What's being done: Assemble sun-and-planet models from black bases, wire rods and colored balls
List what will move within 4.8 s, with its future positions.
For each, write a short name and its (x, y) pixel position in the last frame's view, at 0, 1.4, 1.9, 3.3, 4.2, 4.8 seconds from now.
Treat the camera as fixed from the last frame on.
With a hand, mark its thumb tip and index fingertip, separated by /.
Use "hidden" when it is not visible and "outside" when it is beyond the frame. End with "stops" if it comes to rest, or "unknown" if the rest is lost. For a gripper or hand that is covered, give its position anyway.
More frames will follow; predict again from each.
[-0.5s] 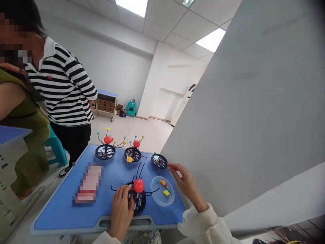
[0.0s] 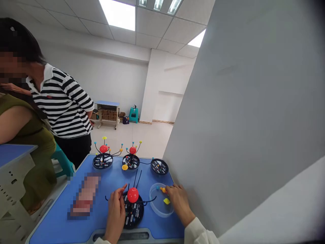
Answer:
small red planet ball: hidden (138, 181) (128, 183) stops
left hand: (123, 196)/(126, 189) (129, 186)/(132, 186) (128, 186)/(132, 186) (129, 187)/(131, 186) (124, 189)/(126, 181) (129, 206)/(131, 203)
right hand: (167, 188)/(166, 193) (140, 176)/(138, 177) (127, 181)/(128, 182) (163, 181)/(161, 184) (163, 185)/(159, 188) (144, 202)/(145, 200)

